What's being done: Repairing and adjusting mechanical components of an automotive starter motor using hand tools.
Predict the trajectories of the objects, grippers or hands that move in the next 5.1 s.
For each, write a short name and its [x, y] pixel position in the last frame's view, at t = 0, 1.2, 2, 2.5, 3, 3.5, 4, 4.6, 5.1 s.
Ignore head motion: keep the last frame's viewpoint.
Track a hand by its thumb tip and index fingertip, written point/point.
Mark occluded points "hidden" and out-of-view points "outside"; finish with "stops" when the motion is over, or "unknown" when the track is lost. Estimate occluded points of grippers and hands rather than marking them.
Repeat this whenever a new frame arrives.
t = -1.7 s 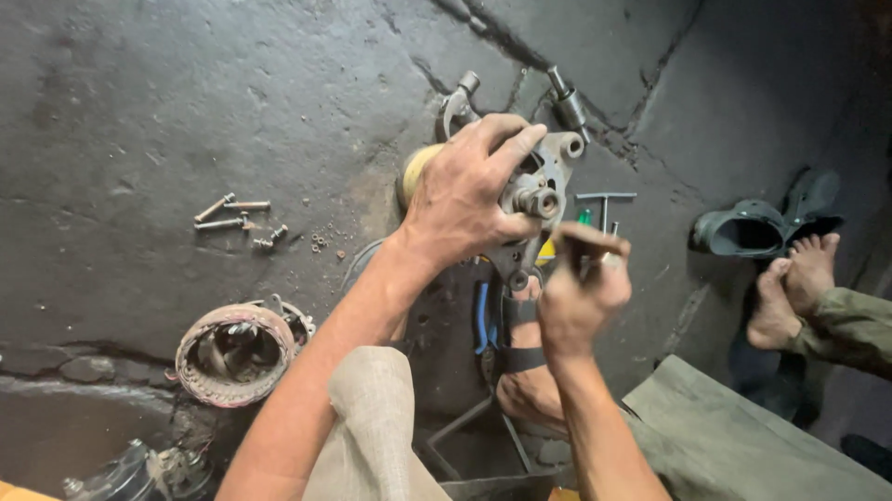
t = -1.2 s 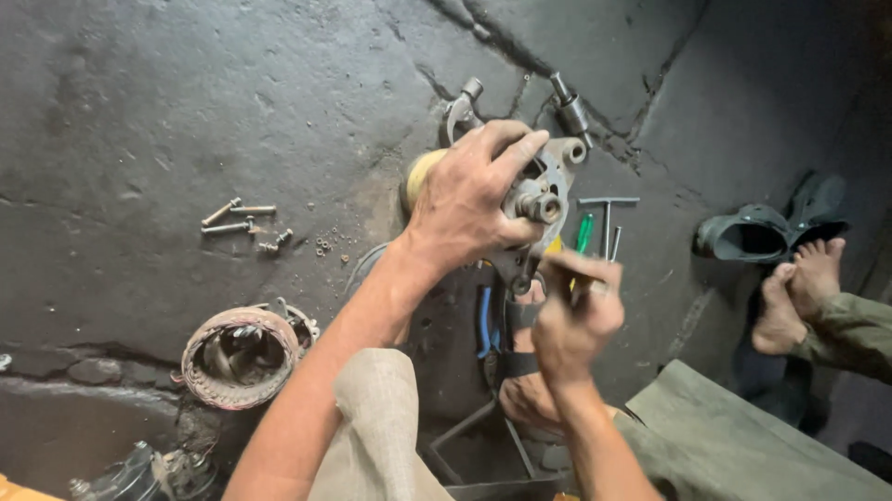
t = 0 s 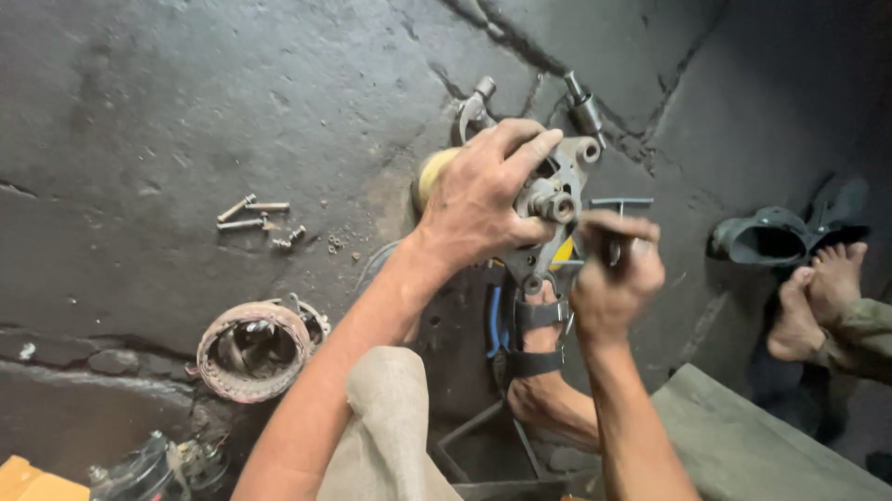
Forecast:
grey metal motor housing with shaft: [541, 199] [536, 203] [538, 200] [533, 201] [535, 204] [535, 205] [536, 201] [532, 199] [543, 176]
yellow hacksaw blade piece: [613, 228] [614, 222] [602, 244] [604, 236] [592, 252] [592, 260] [586, 270] [674, 214] [602, 222]
left hand: [547, 222]/[554, 135] [541, 224]/[549, 133] [527, 256]/[555, 155] [527, 250]/[543, 174] [525, 247]/[539, 175] [527, 249]/[538, 174] [526, 245]/[539, 173] [515, 252]/[533, 174] [526, 227]/[530, 157]
right hand: [586, 242]/[583, 228] [582, 229]/[585, 222] [577, 233]/[581, 224] [568, 222]/[576, 212] [570, 241]/[572, 223] [569, 242]/[573, 223] [553, 241]/[566, 222] [630, 206]/[629, 200] [574, 223]/[579, 212]

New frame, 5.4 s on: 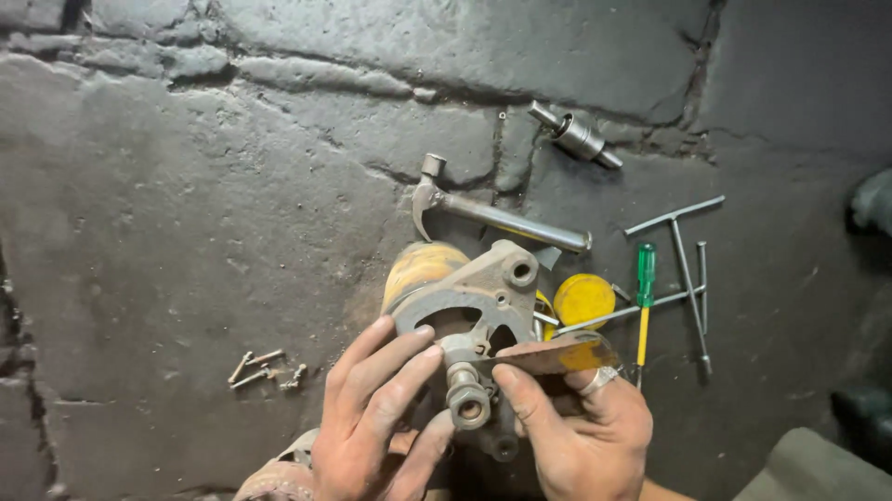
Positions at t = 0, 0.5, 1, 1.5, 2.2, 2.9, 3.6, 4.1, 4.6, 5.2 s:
yellow hacksaw blade piece: [549, 355] [545, 351] [548, 358] [533, 414] [537, 414] [543, 416] [537, 410] stops
left hand: [452, 421]/[436, 355] [454, 416]/[453, 366] [451, 403]/[443, 375] [461, 409]/[439, 381] [467, 412]/[449, 373] [460, 423]/[454, 375] [453, 429]/[446, 378] [437, 427]/[460, 377] [440, 421]/[446, 378] [452, 423]/[446, 384]
right hand: [508, 375]/[516, 352] [513, 378]/[512, 365] [522, 384]/[516, 369] [495, 404]/[504, 383] [496, 403]/[509, 387] stops

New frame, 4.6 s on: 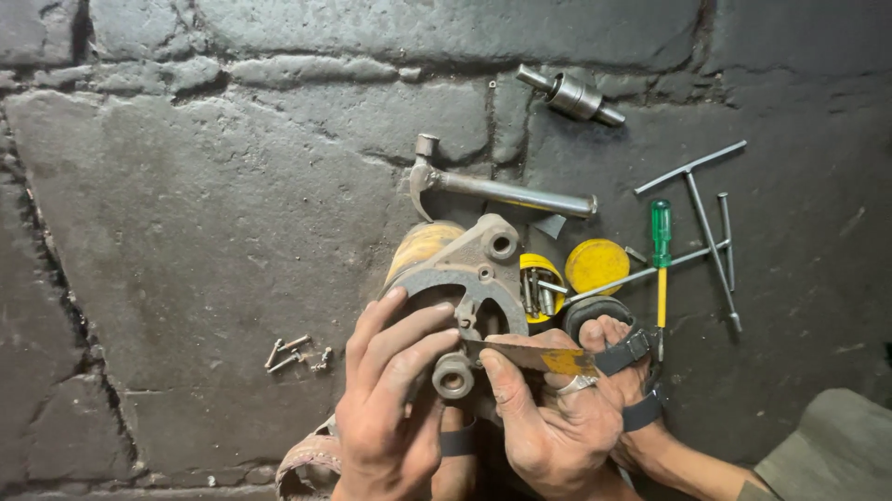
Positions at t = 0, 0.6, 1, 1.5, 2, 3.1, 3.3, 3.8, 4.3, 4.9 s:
yellow hacksaw blade piece: [532, 356] [536, 356] [533, 356] [536, 336] [537, 333] [679, 261] [682, 257] [691, 242] [649, 226] [640, 211]
left hand: [445, 374]/[443, 333] [457, 375]/[445, 339] [458, 380]/[435, 336] [455, 379]/[454, 328] [441, 367]/[437, 333] [467, 384]/[415, 306] [463, 383]/[415, 305] [458, 381]/[418, 319] [414, 359]/[417, 334] [467, 349]/[459, 337]
right hand: [493, 358]/[501, 349] [495, 356]/[506, 345] [492, 356]/[503, 345] [499, 353]/[503, 345] [503, 354]/[507, 347] [626, 279]/[643, 265] [629, 268]/[639, 259] [644, 248]/[650, 235] [646, 231]/[647, 217] [613, 228]/[606, 217]

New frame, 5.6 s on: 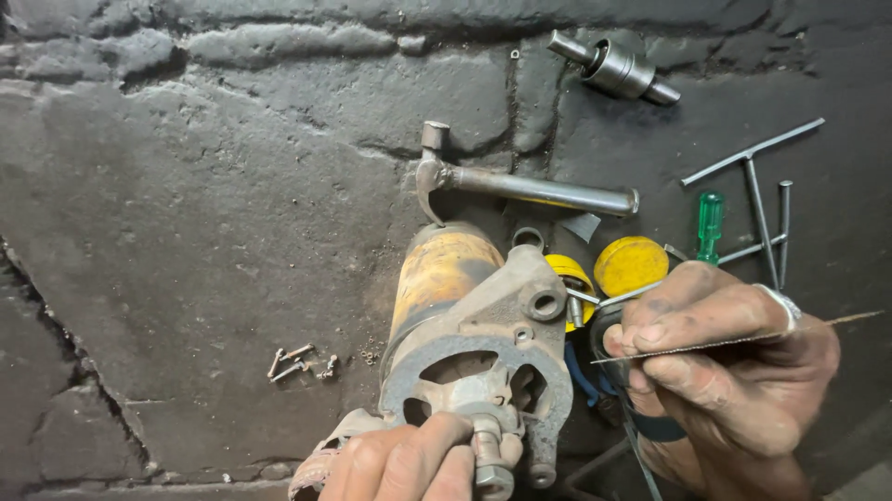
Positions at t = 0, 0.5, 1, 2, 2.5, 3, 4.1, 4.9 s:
yellow hacksaw blade piece: [733, 340] [742, 337] [870, 319] [637, 425] [585, 405] [579, 402] [573, 395] [579, 394]
left hand: [485, 445]/[455, 437] [495, 460]/[468, 417] [518, 493]/[505, 481] [485, 473]/[524, 448] [511, 476]/[469, 410] [495, 474]/[467, 403] [488, 461]/[467, 447] [468, 449]/[445, 434]
right hand: [661, 349]/[660, 328] [668, 355]/[673, 329] [749, 318]/[776, 286] [605, 449]/[597, 431] [570, 430]/[571, 408] [560, 429]/[564, 404] [556, 424]/[555, 401] [562, 422]/[560, 396]

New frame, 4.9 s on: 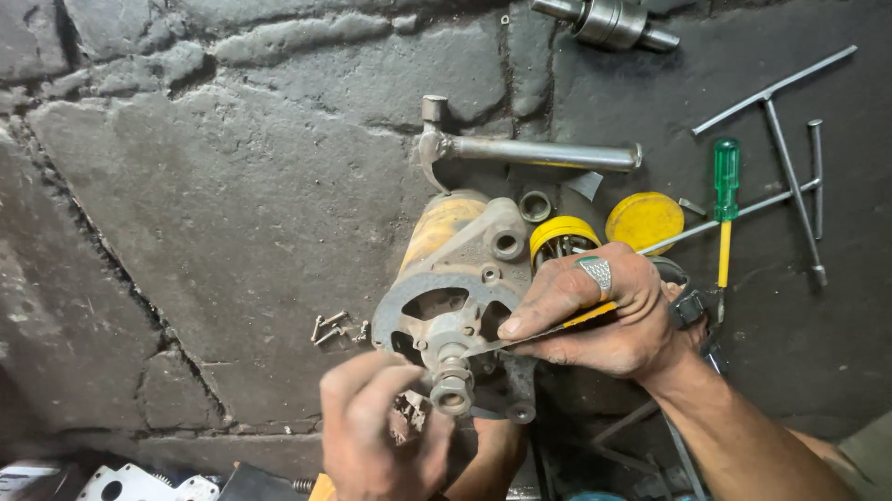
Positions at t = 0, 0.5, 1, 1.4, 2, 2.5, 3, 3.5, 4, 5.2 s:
left hand: [447, 382]/[418, 362] [449, 378]/[425, 360] [453, 374]/[433, 348] [455, 379]/[443, 340] [450, 382]/[451, 348] [452, 393]/[448, 346] [466, 384]/[442, 339] [470, 376]/[432, 354] [473, 368]/[433, 352] [462, 382]/[431, 341]

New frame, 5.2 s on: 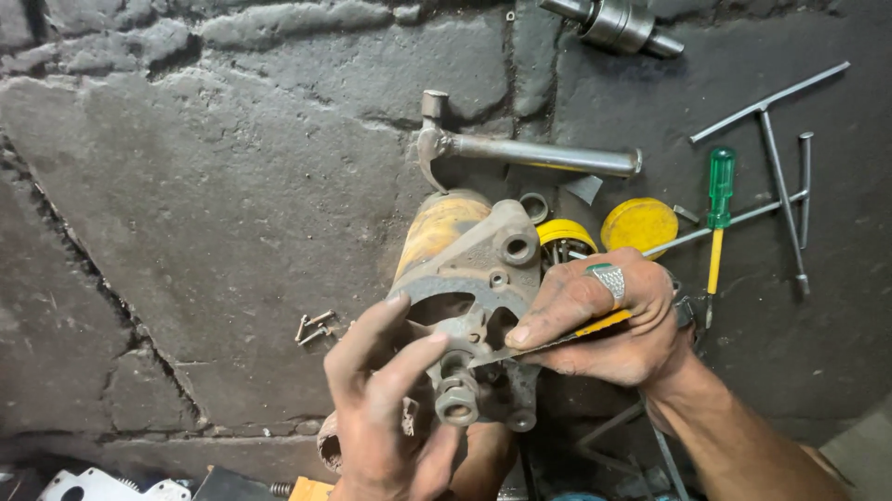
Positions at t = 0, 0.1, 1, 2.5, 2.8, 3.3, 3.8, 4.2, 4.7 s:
grey metal motor housing with shaft: [459, 326] [459, 321] [461, 319] [455, 313] [447, 309] [450, 310] [451, 310] [461, 306] [468, 310]
yellow hacksaw blade piece: [551, 340] [551, 336] [555, 331] [549, 329] [546, 328] [544, 328] [545, 326] [607, 314] [588, 300]
left hand: [463, 384]/[434, 343] [458, 393]/[452, 342] [467, 381]/[429, 368] [472, 374]/[439, 350] [467, 367]/[427, 335] [477, 376]/[425, 332] [482, 373]/[434, 364] [475, 377]/[445, 334] [478, 374]/[452, 340]
right hand: [534, 362]/[529, 336] [532, 358]/[528, 335] [547, 356]/[532, 328] [539, 350]/[529, 321] [537, 348]/[525, 317] [536, 350]/[526, 317] [536, 349]/[527, 319] [612, 341]/[583, 311] [604, 317]/[568, 287]

